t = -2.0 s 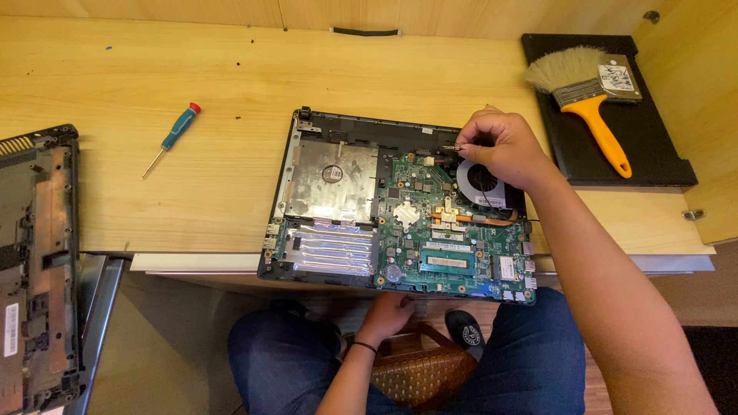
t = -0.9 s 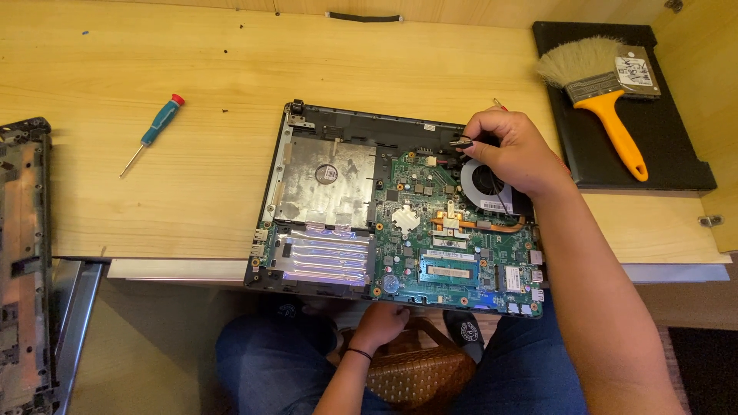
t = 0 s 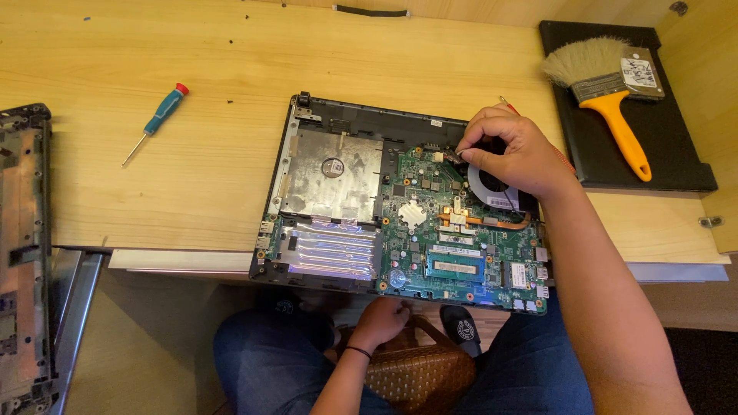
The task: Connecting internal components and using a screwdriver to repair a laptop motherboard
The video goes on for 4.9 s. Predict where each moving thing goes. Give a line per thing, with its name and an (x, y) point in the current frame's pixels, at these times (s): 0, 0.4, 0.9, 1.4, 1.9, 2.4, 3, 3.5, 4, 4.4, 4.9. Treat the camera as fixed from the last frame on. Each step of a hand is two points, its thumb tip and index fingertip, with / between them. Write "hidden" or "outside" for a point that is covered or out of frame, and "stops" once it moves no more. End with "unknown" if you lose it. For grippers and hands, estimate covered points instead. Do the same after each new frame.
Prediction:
black display cable with connector: (454, 158) (451, 163) (448, 166) (449, 166) (448, 170) (449, 173) (451, 171) (451, 171) (454, 172) (450, 168) (448, 170)
left hand: (406, 310)/(394, 323) (409, 310)/(414, 304) stops
right hand: (461, 154)/(464, 153) (456, 157)/(457, 158) (453, 160)/(454, 160) (454, 163)/(457, 162) (451, 169)/(451, 164) (448, 173)/(451, 166) (449, 167)/(456, 162) (447, 171)/(454, 165) (453, 164)/(462, 165) (450, 158)/(454, 165) (456, 181)/(457, 176)

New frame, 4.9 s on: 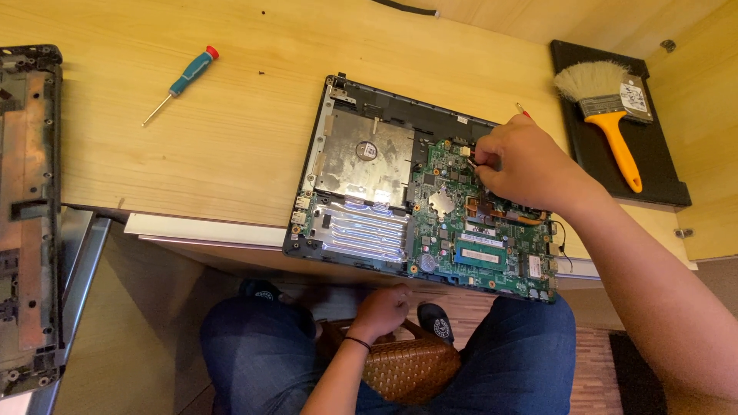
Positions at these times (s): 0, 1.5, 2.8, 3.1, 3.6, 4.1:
left hand: (405, 303)/(412, 298) (427, 311)/(441, 297) (440, 288)/(449, 296) (439, 289)/(447, 296) (448, 332)/(453, 342) (466, 168)/(473, 157)

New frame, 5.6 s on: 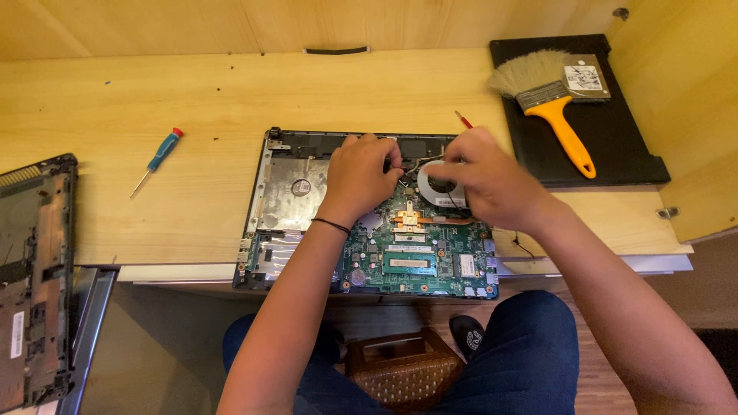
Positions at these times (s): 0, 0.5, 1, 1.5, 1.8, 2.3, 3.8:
red screwdriver: (487, 145) (487, 145) (487, 145) (487, 145) (487, 145) (555, 114) (499, 234)
left hand: (395, 173)/(395, 169) (393, 179)/(400, 183) (391, 198)/(406, 186) (407, 227)/(426, 199) (486, 284)/(494, 262) (471, 274)/(483, 253) (468, 281)/(475, 253)
right hand: (464, 172)/(430, 175) (541, 267)/(522, 268) (524, 259)/(518, 262) (514, 248)/(511, 252) (540, 195)/(538, 194) (565, 133)/(586, 132) (489, 207)/(543, 209)

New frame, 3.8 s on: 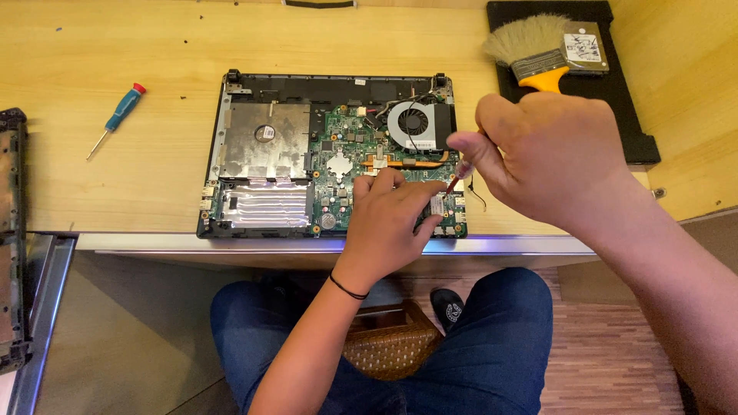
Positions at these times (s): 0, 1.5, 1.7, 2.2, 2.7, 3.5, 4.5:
red screwdriver: (466, 167) (454, 177) (455, 176) (474, 166) (470, 158) (465, 174) (474, 156)
left hand: (438, 220)/(443, 189) (449, 189)/(450, 173) (465, 171)/(460, 177) (483, 178)/(490, 167) (490, 175)/(451, 174) (468, 158)/(476, 176) (475, 167)/(493, 164)
right hand: (454, 136)/(508, 136) (482, 173)/(457, 166) (507, 171)/(455, 162) (530, 167)/(479, 161) (503, 165)/(479, 156) (472, 148)/(505, 164) (493, 70)/(503, 40)

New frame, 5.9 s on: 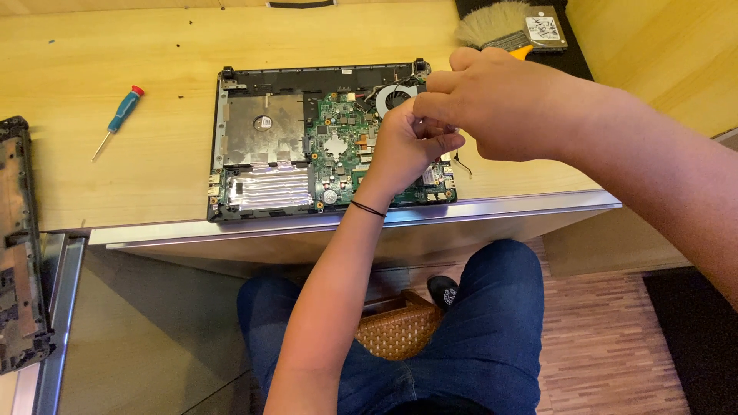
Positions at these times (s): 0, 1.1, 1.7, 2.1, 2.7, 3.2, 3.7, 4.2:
left hand: (462, 141)/(446, 122) (462, 137)/(434, 141) (454, 139)/(451, 139) (457, 144)/(433, 154) (458, 128)/(466, 125) (476, 136)/(457, 120) (461, 134)/(439, 140) (446, 136)/(438, 141)
right hand: (490, 124)/(430, 122) (471, 131)/(430, 122) (445, 83)/(468, 98) (446, 128)/(441, 116) (491, 129)/(438, 120) (493, 129)/(455, 120) (463, 116)/(474, 115) (423, 106)/(440, 73)

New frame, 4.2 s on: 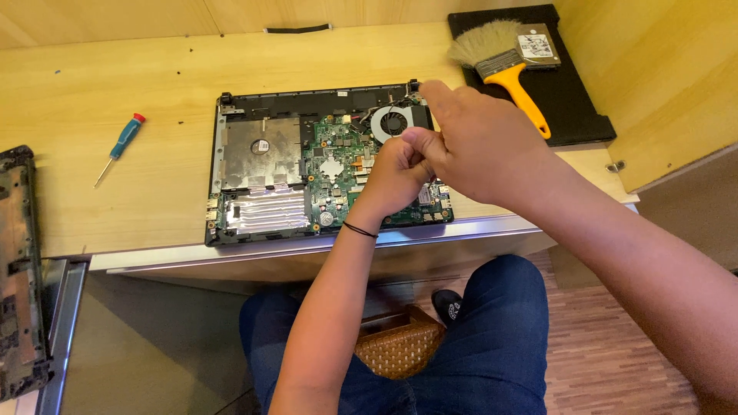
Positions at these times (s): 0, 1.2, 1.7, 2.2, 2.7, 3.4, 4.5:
red screwdriver: hidden (491, 115) (507, 122) (472, 121) (457, 121) stops
thin black antenna wire: (454, 164) (454, 164) (454, 164) (454, 164) (454, 164) (454, 164) (441, 152)
left hand: (439, 159)/(431, 164) (435, 193)/(431, 150) (427, 202)/(426, 182) (428, 198)/(435, 182) (224, 214)/(241, 208) (185, 202)/(196, 189) (195, 199)/(209, 192)
right hand: (411, 134)/(428, 101) (519, 95)/(507, 90) (533, 120)/(536, 114) (476, 147)/(469, 129) (471, 155)/(453, 149) (474, 170)/(465, 179) (453, 174)/(442, 151)

